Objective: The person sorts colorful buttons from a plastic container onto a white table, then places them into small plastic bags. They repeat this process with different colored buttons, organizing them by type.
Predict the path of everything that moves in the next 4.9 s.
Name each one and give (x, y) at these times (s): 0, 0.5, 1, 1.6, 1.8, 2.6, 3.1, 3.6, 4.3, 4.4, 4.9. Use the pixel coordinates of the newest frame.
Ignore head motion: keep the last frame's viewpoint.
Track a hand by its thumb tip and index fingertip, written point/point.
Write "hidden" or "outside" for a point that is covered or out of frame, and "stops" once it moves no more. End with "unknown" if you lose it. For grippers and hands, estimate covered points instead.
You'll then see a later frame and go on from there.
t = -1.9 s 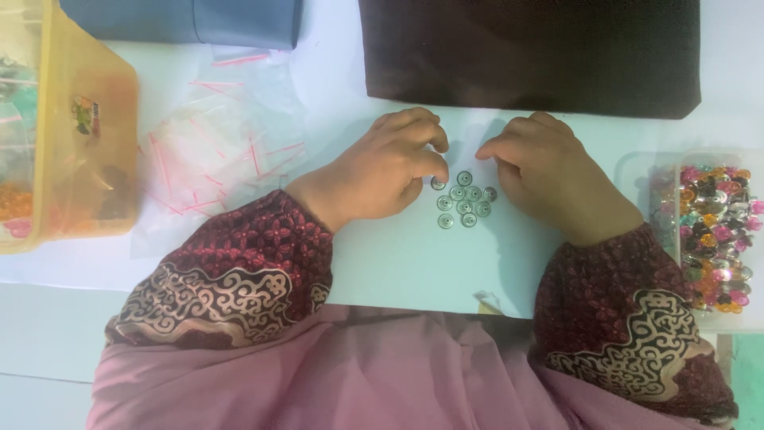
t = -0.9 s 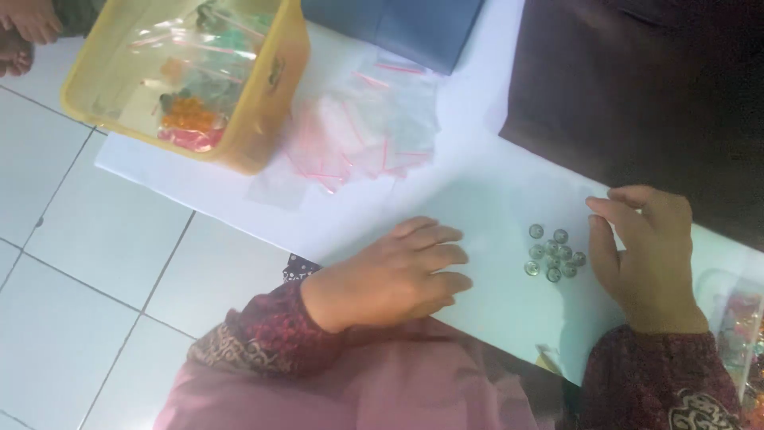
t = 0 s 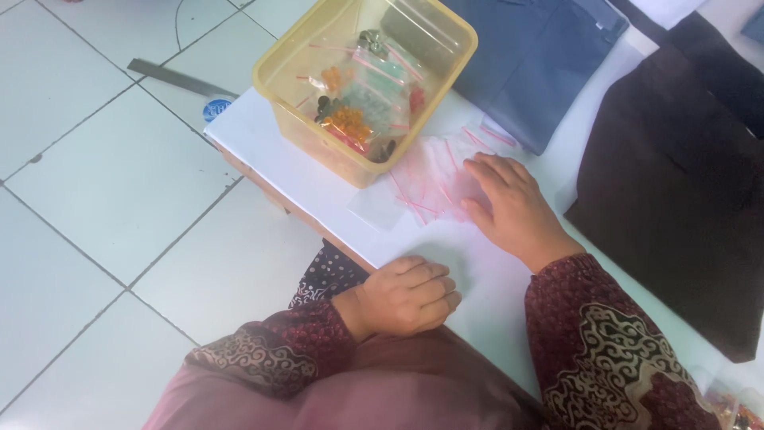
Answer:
small clear zip bag with red seal: hidden hidden (481, 206) (685, 220) outside outside outside outside outside outside outside
left hand: (457, 307)/(454, 298) (469, 311)/(464, 292) (459, 263)/(462, 227) (626, 210)/(639, 206) outside outside outside outside outside outside outside
right hand: (470, 198)/(467, 168) (488, 191)/(477, 188) (496, 211)/(495, 214) (731, 236)/(741, 237) outside outside outside outside outside outside outside

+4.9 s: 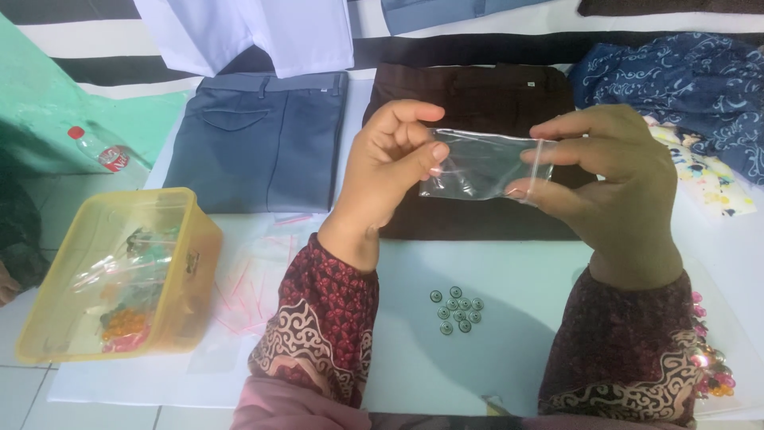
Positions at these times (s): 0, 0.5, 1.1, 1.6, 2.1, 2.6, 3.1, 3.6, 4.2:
small clear zip bag with red seal: (483, 166) (480, 192) (480, 197) (410, 257) (421, 269) (426, 275) (409, 261) (428, 281) (408, 261)
left hand: (445, 148)/(440, 118) (492, 239)/(503, 141) (505, 205)/(497, 165) (432, 276)/(421, 238) (439, 288)/(433, 249) (446, 291)/(438, 249) (427, 279)/(417, 237) (445, 303)/(438, 256) (425, 281)/(416, 236)
right hand: (503, 181)/(530, 162) (481, 198)/(499, 181) (489, 181)/(502, 181) (469, 279)/(464, 278) (470, 292)/(481, 300) (464, 272)/(464, 261) (450, 299)/(451, 295) (463, 269)/(463, 267) (457, 297)/(466, 303)

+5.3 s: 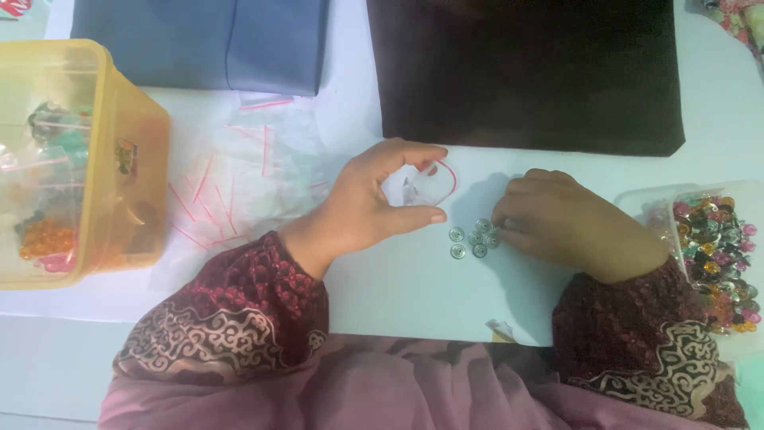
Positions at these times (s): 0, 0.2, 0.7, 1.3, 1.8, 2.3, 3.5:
small clear zip bag with red seal: (424, 183) (425, 190) (424, 190) (431, 198) (419, 181) (440, 211) (426, 195)
round silver button: (499, 226) (507, 220) (507, 219) (484, 195) hidden hidden hidden
round silver button: (483, 226) (483, 226) (483, 226) (483, 226) (481, 225) (477, 209) hidden
round silver button: (456, 234) (456, 234) (456, 234) (456, 234) (456, 234) hidden (491, 202)
left hand: (441, 216)/(439, 157) (444, 222)/(444, 164) (441, 223)/(444, 167) (450, 225)/(452, 170) (444, 216)/(438, 157) (460, 246)/(465, 189) (447, 229)/(451, 171)
right hand: (506, 229)/(511, 238) (513, 211)/(514, 216) (520, 218)/(526, 232) (487, 200)/(485, 199) (490, 227)/(508, 239) (486, 209)/(489, 208) (494, 195)/(499, 200)

